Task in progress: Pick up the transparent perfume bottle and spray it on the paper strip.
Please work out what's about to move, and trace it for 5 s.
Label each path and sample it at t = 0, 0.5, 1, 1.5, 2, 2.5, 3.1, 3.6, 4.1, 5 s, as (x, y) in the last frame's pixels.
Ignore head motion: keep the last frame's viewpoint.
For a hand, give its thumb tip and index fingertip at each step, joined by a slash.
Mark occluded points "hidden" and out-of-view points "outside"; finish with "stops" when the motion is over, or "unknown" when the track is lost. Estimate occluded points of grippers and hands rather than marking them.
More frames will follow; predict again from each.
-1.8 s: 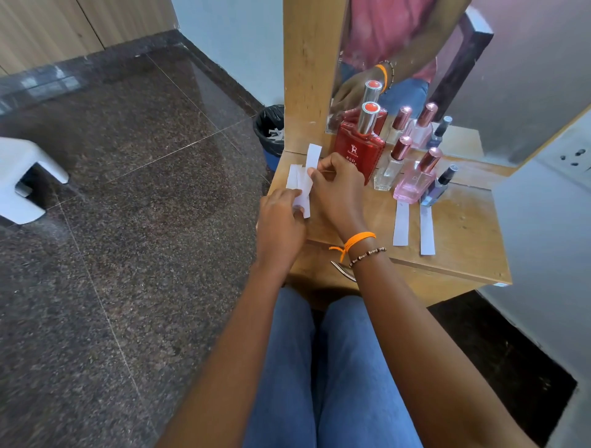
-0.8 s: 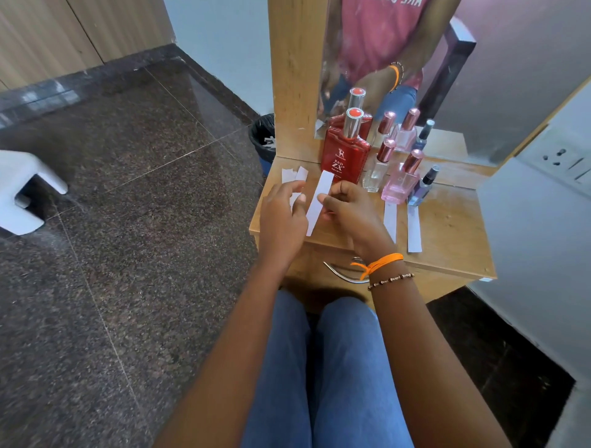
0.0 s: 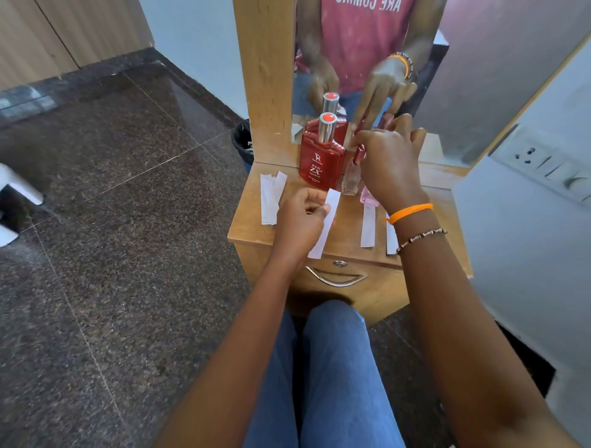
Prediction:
white paper strip: (325, 224) (318, 226) (316, 221) (335, 223) (356, 228) (346, 241) (340, 253) (339, 256) (344, 256) (435, 241)
transparent perfume bottle: (352, 177) (349, 181) (339, 205) (346, 223) (372, 219) (382, 241) (369, 227) (366, 230) (376, 227) (441, 242)
metallic pink bottle cap: (360, 153) (357, 159) (350, 179) (374, 184) (397, 210) (400, 221) hidden hidden hidden hidden
left hand: (326, 205)/(328, 197) (316, 208)/(328, 203) (339, 208)/(324, 193) (354, 226)/(345, 207) (377, 215)/(369, 216) (347, 215)/(355, 204) (347, 225)/(348, 221) (346, 225)/(347, 220) (345, 229)/(346, 219) (416, 248)/(424, 239)
right hand: (374, 151)/(357, 142) (372, 160)/(353, 142) (354, 183)/(346, 169) (365, 191)/(361, 184) (361, 204)/(382, 202) (377, 214)/(379, 203) (356, 230)/(357, 207) (348, 229)/(353, 209) (360, 228)/(367, 201) (428, 218)/(430, 229)

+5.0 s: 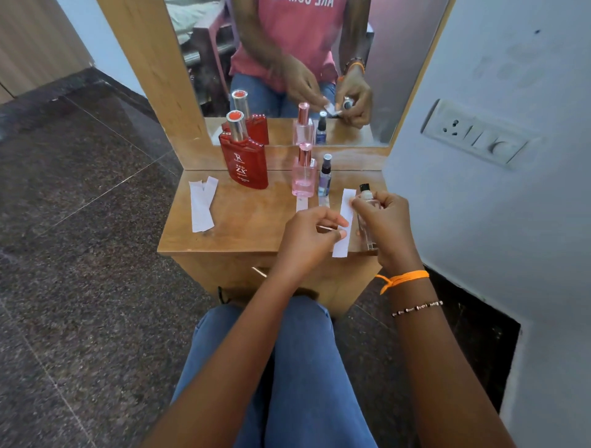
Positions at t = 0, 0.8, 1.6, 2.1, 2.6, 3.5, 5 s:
transparent perfume bottle: (368, 222) (368, 198) (349, 224) (321, 224) (318, 229) (332, 215) (340, 179)
metallic pink bottle cap: hidden hidden hidden (358, 171) (333, 194) (348, 180) (347, 155)
left hand: (343, 232)/(347, 222) (343, 224)/(345, 206) (346, 235)/(347, 219) (324, 240)/(315, 221) (321, 239)/(311, 215) (338, 226)/(334, 204) (299, 226)/(308, 213)
right hand: (352, 201)/(355, 211) (350, 184)/(350, 186) (340, 187)/(335, 184) (352, 166)/(357, 164) (326, 199)/(331, 190) (345, 216)/(345, 185) (341, 196)/(347, 191)

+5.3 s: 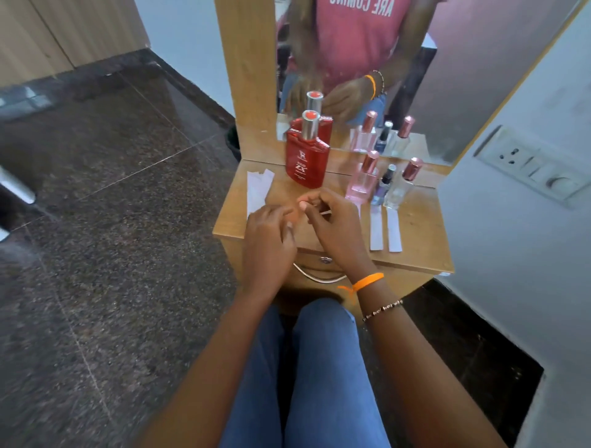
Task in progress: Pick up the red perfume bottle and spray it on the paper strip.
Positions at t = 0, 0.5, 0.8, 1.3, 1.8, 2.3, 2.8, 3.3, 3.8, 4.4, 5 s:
white paper strip: (256, 192) (259, 190) (258, 188) (258, 192) (281, 204) (277, 209) (285, 205) hidden hidden hidden hidden
red perfume bottle: (306, 161) (306, 161) (306, 161) (306, 161) (306, 161) (304, 160) (317, 211) (323, 230) (330, 245) (322, 237) (313, 230)
silver bottle cap with red top: (310, 125) (310, 125) (310, 125) (310, 125) (310, 125) (312, 126) (325, 161) (345, 189) (350, 196) (339, 191) (331, 183)
left hand: (286, 224)/(291, 207) (260, 223)/(260, 198) (257, 223)/(261, 197) (254, 217)/(259, 197) (279, 190)/(273, 177) (272, 200)/(286, 197) (314, 213)/(302, 195) (328, 229)/(320, 217) (325, 243)/(328, 230) (318, 236)/(319, 224) (315, 229)/(310, 217)
right hand: (303, 205)/(298, 204) (263, 189)/(266, 169) (264, 192)/(261, 172) (257, 180)/(258, 182) (284, 182)/(291, 175) (314, 157)/(321, 142) (323, 203)/(323, 181) (326, 186)/(342, 161) (351, 192)/(338, 160) (333, 195)/(328, 164) (325, 184)/(326, 160)

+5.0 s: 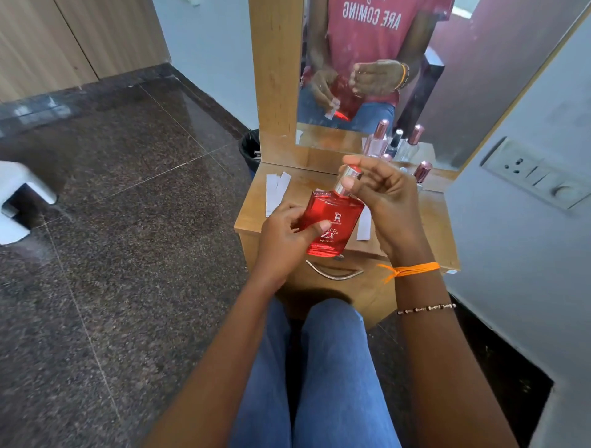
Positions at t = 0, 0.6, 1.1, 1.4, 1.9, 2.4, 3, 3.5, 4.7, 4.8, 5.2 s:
white paper strip: hidden hidden hidden hidden hidden hidden (307, 222) (318, 229) (318, 232) stops
red perfume bottle: (330, 224) (333, 229) (340, 227) (313, 224) (315, 223) (333, 221) (371, 226) (361, 244) (358, 252) (360, 253) (365, 253)
silver bottle cap with red top: (348, 179) (368, 208) (375, 210) (369, 211) (348, 222) stops
left hand: (331, 222)/(327, 212) (329, 224)/(330, 214) (334, 222)/(334, 213) (312, 220)/(307, 210) (311, 217)/(309, 206) (323, 215)/(322, 206) (312, 213)/(318, 193) (328, 197)/(335, 192) (331, 209)/(329, 201) (329, 210)/(330, 202) (329, 214)/(333, 206)
right hand: (342, 181)/(344, 159) (333, 209)/(348, 181) (340, 209)/(353, 181) (357, 219)/(355, 204) (359, 202)/(360, 186) (332, 209)/(344, 174) (367, 207)/(381, 169) (344, 218)/(366, 183) (336, 227)/(345, 190) (337, 229)/(342, 192) (337, 230)/(340, 197)

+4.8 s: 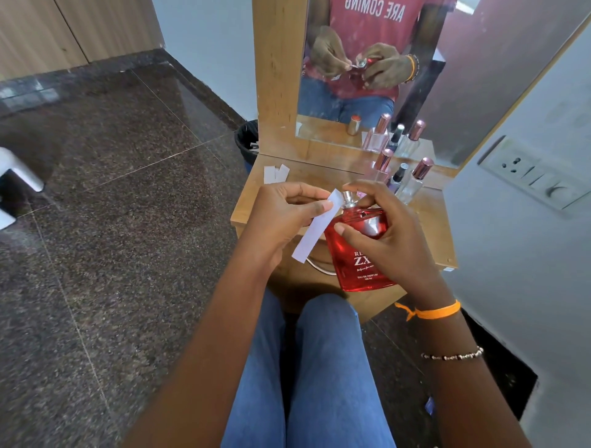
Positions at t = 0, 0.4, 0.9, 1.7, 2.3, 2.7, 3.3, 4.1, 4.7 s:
white paper strip: (318, 226) (312, 229) (315, 230) (333, 205) (332, 198) (331, 190) stops
red perfume bottle: (361, 249) (365, 249) (372, 250) (380, 248) (372, 241) (365, 231) (312, 222) (314, 228) (327, 231)
silver bottle cap with red top: (347, 217) (347, 217) (347, 217) (347, 217) (347, 217) (346, 216) (345, 213) (335, 192) (342, 190)
left hand: (330, 205)/(331, 196) (330, 209)/(334, 200) (325, 211)/(330, 200) (329, 198)/(326, 184) (332, 193)/(326, 188) (355, 220)/(355, 201) (315, 226)/(312, 199) (317, 234)/(314, 205) (331, 234)/(330, 210)
right hand: (337, 224)/(345, 187) (338, 225)/(342, 192) (351, 223)/(364, 183) (366, 218)/(387, 183) (362, 212)/(378, 182) (358, 205)/(388, 177) (352, 218)/(334, 204) (335, 192)/(322, 172) (337, 190)/(334, 176)

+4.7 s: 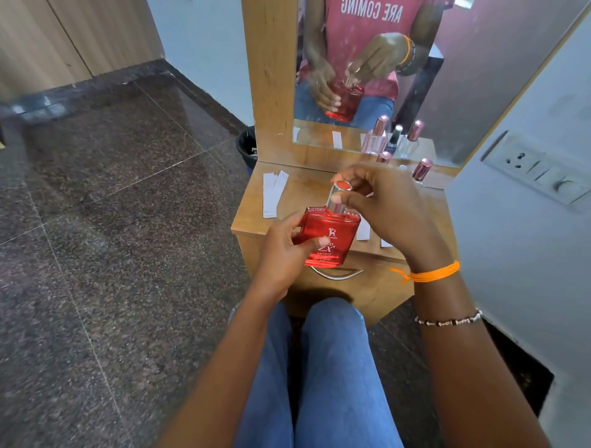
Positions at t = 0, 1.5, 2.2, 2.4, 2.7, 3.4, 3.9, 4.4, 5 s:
red perfume bottle: (326, 237) (324, 226) (333, 166) (329, 172) stops
silver bottle cap with red top: (339, 196) (334, 180) (342, 134) (337, 141) (336, 144) (340, 140) stops
left hand: (330, 240)/(328, 216) (325, 226)/(325, 202) (323, 223)/(328, 207) (324, 222)/(328, 204) (321, 221)/(325, 202) (321, 222)/(324, 203) (321, 222)/(324, 204) (309, 218)/(316, 200) (267, 213)/(261, 192)
right hand: (334, 196)/(331, 183) (337, 225)/(338, 194) (345, 172)/(347, 146) (341, 178)/(344, 152) (343, 180)/(342, 154) (354, 175)/(348, 152) (353, 165)/(351, 153) (359, 188)/(346, 173) (282, 208)/(279, 204)

